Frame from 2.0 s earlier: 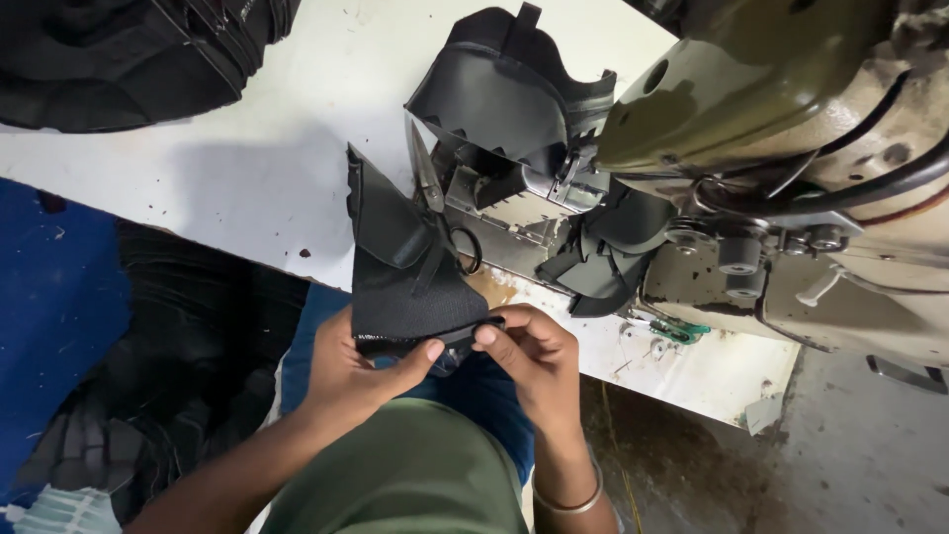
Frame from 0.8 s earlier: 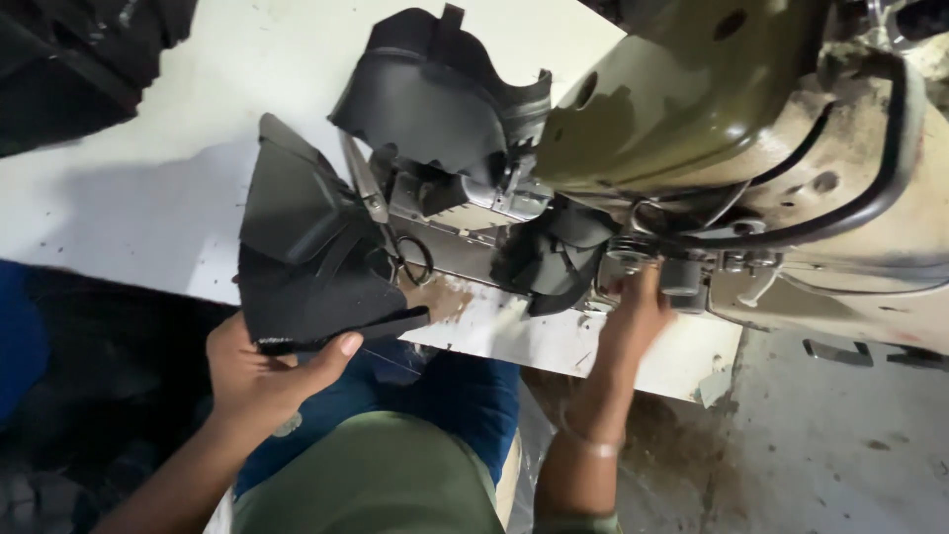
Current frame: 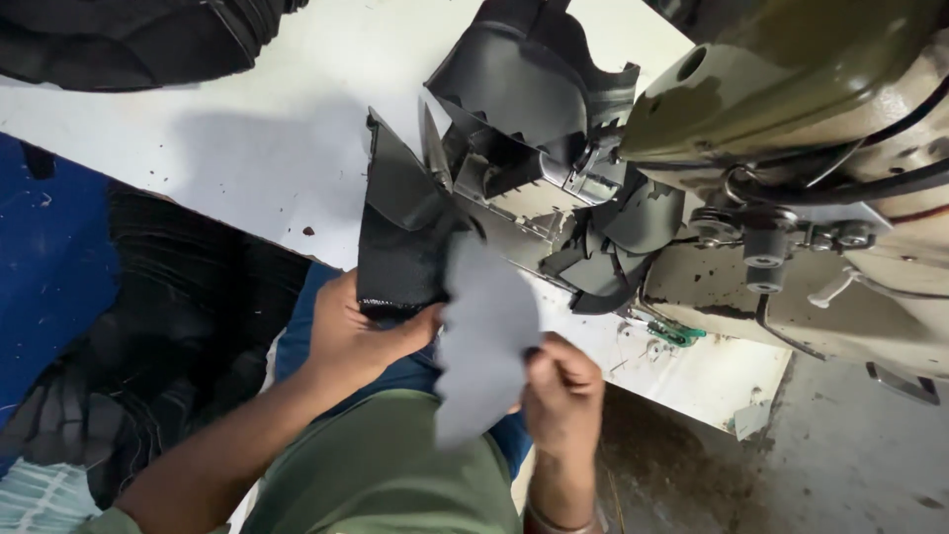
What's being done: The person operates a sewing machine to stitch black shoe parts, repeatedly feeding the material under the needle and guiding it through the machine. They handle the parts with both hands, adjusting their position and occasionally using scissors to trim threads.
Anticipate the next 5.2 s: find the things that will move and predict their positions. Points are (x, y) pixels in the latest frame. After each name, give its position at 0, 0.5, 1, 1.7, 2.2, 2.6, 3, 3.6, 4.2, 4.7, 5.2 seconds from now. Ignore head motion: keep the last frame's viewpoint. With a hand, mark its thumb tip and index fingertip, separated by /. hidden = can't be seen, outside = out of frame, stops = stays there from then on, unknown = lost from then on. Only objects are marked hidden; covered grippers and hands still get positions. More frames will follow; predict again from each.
black shoe upper: (408, 230) (410, 225) (416, 228) (405, 229) (411, 243) (423, 251) (420, 260) (448, 351) (565, 267) (540, 240) (543, 229)
gray notched heel piece: (486, 338) (414, 337) (423, 344) (446, 304) (435, 309) (425, 311) (426, 310) (391, 373) (527, 252) (506, 218) (509, 206)
left hand: (434, 316)/(428, 291) (421, 345)/(411, 303) (409, 335)/(415, 302) (435, 326)/(439, 313) (421, 334)/(424, 314) (416, 320)/(398, 270) (427, 338)/(430, 297) (392, 413)/(405, 314) (530, 281)/(579, 215) (511, 235)/(565, 190) (525, 211)/(568, 189)
right hand: (540, 357)/(537, 340) (461, 341)/(507, 348) (459, 334)/(509, 348) (478, 322)/(523, 341) (467, 338)/(468, 292) (442, 341)/(468, 273) (438, 352)/(471, 282) (492, 361)/(511, 318) (631, 272)/(616, 251) (602, 263)/(592, 224) (614, 252)/(606, 208)

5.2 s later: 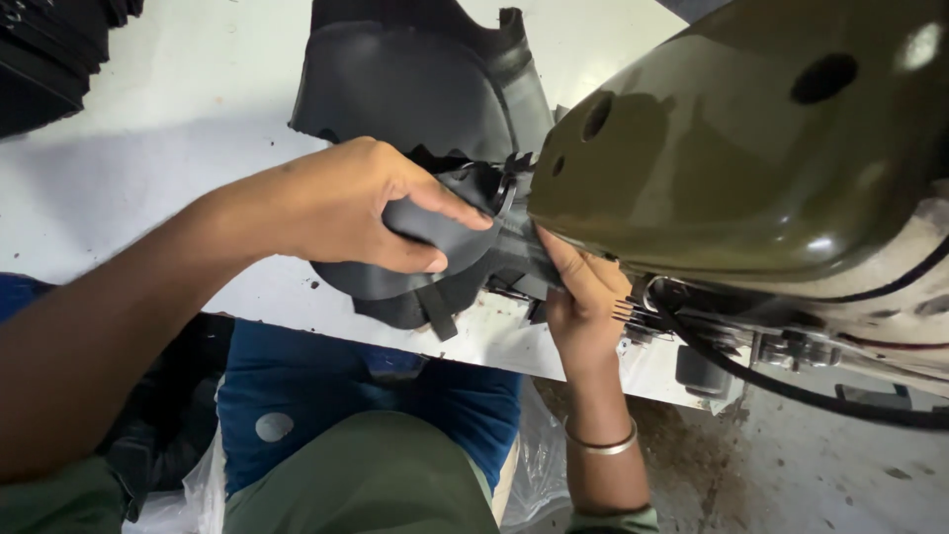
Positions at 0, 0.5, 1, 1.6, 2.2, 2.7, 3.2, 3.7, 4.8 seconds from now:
black shoe upper: (415, 86) (415, 86) (415, 86) (415, 86) (415, 86) (415, 86) (415, 86) (298, 111) hidden
black shoe upper: (474, 260) (483, 204) (483, 185) (486, 173) (492, 165) (487, 105) (452, 86) stops
gray notched heel piece: (430, 237) (446, 204) (456, 200) (455, 187) (464, 153) (456, 103) (436, 99) (431, 108) (431, 108)
metal scissors: (44, 336) (44, 336) (44, 336) (44, 336) hidden hidden hidden (374, 270) (397, 242)
left hand: (432, 268)/(486, 226) (471, 243)/(472, 219) (489, 245)/(478, 180) (463, 220)/(491, 149) (489, 187)/(499, 98) (498, 131)/(467, 50) (435, 180)/(391, 104) (282, 84)/outside outside
right hand: (564, 270)/(545, 227) (550, 190)/(552, 157) (527, 172)/(516, 119) (531, 279)/(590, 222) (532, 248)/(559, 247) (579, 217)/(607, 189) (598, 202)/(616, 193) (402, 317)/(417, 298) (390, 292)/(413, 282)

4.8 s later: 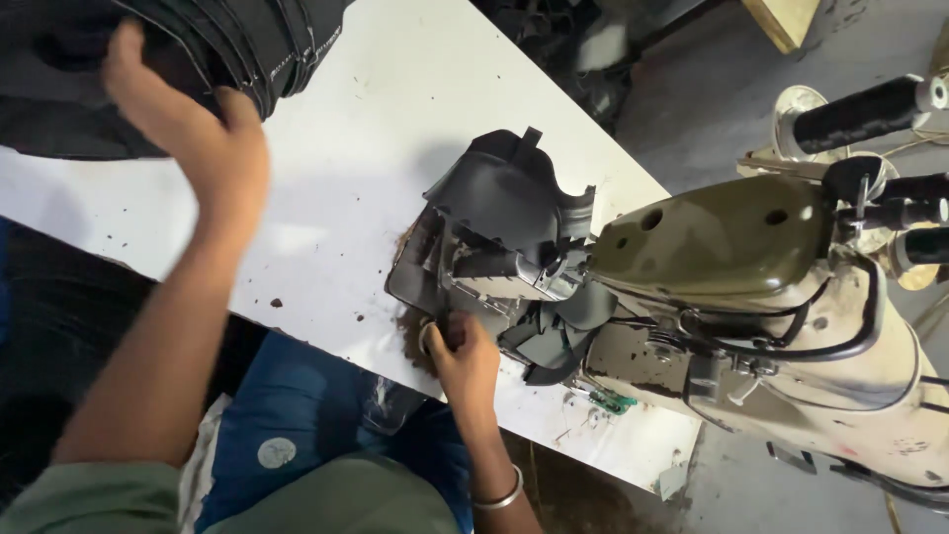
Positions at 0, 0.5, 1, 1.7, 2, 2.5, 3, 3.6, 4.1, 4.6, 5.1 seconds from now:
black shoe upper: (126, 82) (271, 214) (421, 311) (427, 334) (423, 335) (426, 338) (424, 318) (417, 295) (409, 295) (428, 324) (423, 307)
gray notched heel piece: hidden hidden hidden hidden hidden hidden hidden hidden hidden (547, 379) (419, 407)
metal scissors: (442, 289) (456, 273) stops
left hand: (220, 88)/(136, 23) (323, 271)/(314, 260) (440, 392)/(439, 375) (447, 409)/(447, 379) (445, 412)/(445, 381) (451, 420)/(455, 391) (438, 406)/(432, 376) (430, 385)/(425, 359) (426, 377)/(417, 353) (444, 393)/(438, 365) (423, 409)/(415, 378)
right hand: (430, 327)/(446, 324) (423, 358)/(437, 333) (476, 389)/(486, 372) (470, 409)/(486, 400) (490, 401)/(505, 386) (492, 405)/(483, 398) (531, 371)/(516, 372) (590, 287)/(609, 280) (638, 326)/(645, 323) (563, 405)/(565, 395) (465, 421)/(501, 427)

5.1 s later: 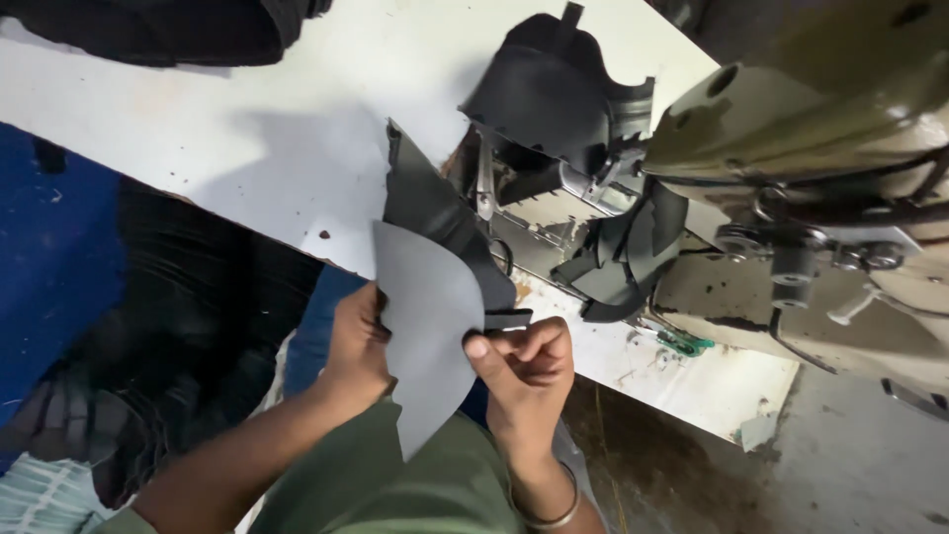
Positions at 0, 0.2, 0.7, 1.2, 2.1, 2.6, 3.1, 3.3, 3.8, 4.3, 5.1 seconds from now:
black shoe upper: (433, 223) (429, 222) (429, 230) (425, 227) (441, 254) (441, 267) (509, 374) (558, 342) (580, 256) (569, 234) (567, 212)
gray notched heel piece: (430, 326) (430, 331) (452, 343) (462, 307) (435, 304) (442, 311) (457, 386) (512, 352) (544, 240) (535, 208) (531, 192)
left hand: (437, 331)/(428, 298) (436, 337)/(425, 297) (438, 336)/(443, 305) (463, 334)/(461, 321) (433, 322)/(410, 267) (442, 348)/(444, 292) (458, 432)/(485, 338) (511, 389)/(549, 313) (542, 274)/(589, 210) (524, 236)/(584, 196) (564, 209)/(585, 187)
right hand: (480, 343)/(521, 350) (475, 339)/(525, 349) (485, 332)/(530, 349) (496, 323)/(538, 345) (458, 346)/(496, 273) (497, 346)/(513, 302) (568, 375)/(582, 350) (615, 360)/(603, 341) (645, 274)/(624, 244) (622, 271)/(613, 228) (637, 237)/(636, 210)

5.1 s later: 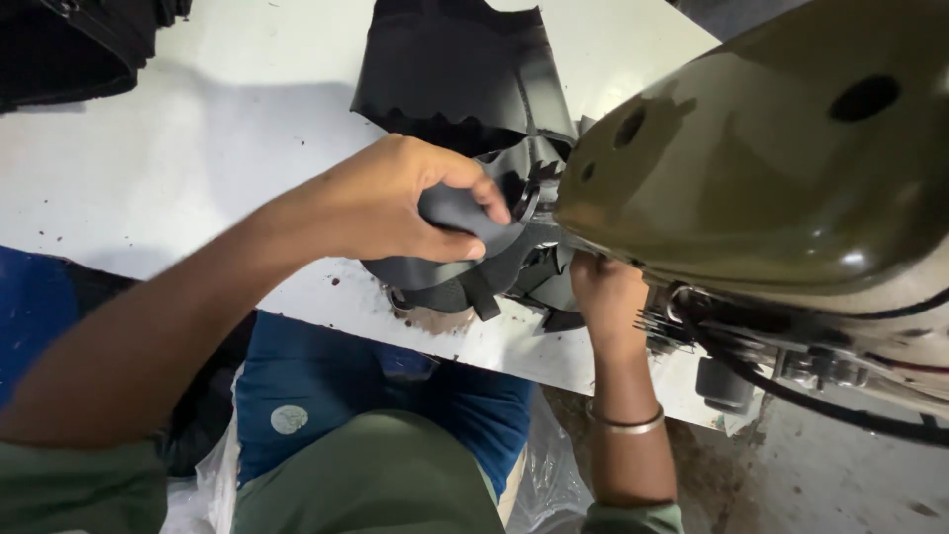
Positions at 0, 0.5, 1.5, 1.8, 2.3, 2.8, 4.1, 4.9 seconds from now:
black shoe upper: (457, 74) (457, 74) (457, 74) (457, 74) (457, 74) (457, 74) (230, 101) hidden
black shoe upper: (497, 237) (500, 205) (505, 188) (508, 186) (516, 165) (509, 123) (458, 118) (458, 118)
gray notched heel piece: (437, 82) (437, 82) (437, 82) (437, 82) (437, 82) (437, 82) (254, 172) hidden
gray notched heel piece: (452, 220) (470, 213) (477, 196) (486, 177) (490, 148) (479, 117) (439, 131) (439, 131)
metal scissors: (416, 217) (416, 217) (416, 217) (416, 217) (416, 217) hidden (431, 298) (358, 257)
left hand: (474, 257)/(500, 222) (502, 252)/(488, 214) (496, 231)/(534, 157) (508, 206)/(535, 122) (518, 179)/(514, 94) (516, 134)/(490, 58) (285, 190)/(251, 160) (139, 52)/outside
right hand: (592, 242)/(586, 213) (562, 171)/(549, 123) (494, 309)/(541, 287) (523, 284)/(536, 304) (561, 236)/(590, 209) (591, 216)/(627, 191) (423, 335)/(433, 341) (376, 307)/(387, 304)

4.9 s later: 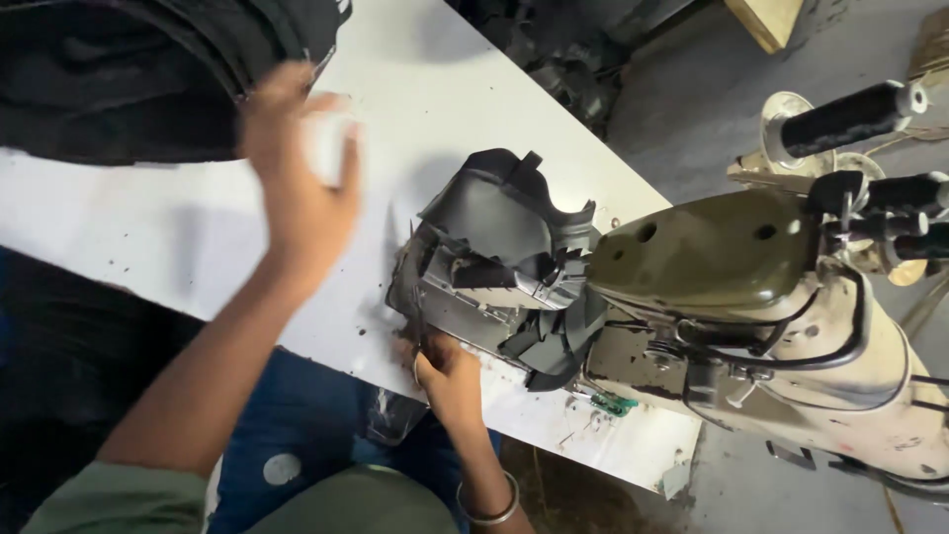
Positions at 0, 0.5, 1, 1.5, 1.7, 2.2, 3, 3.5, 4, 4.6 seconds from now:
black shoe upper: hidden (153, 107) (386, 312) (418, 347) (421, 352) (429, 363) (422, 361) (417, 337) (430, 340) (432, 343)
metal scissors: (415, 304) (418, 299) (454, 293) stops
left hand: (354, 141)/(331, 103) (263, 94)/(240, 38) (400, 372)/(395, 375) (448, 431)/(453, 401) (444, 429)/(447, 401) (459, 438)/(464, 400) (453, 447)/(458, 414) (432, 429)/(432, 394) (442, 420)/(442, 389) (451, 420)/(449, 391)
right hand: (410, 350)/(415, 351) (416, 359)/(434, 346) (440, 394)/(447, 377) (518, 403)/(514, 393) (536, 426)/(542, 419) (477, 436)/(489, 422) (491, 425)/(485, 415) (591, 332)/(594, 323) (630, 287)/(637, 277) (539, 403)/(554, 387)

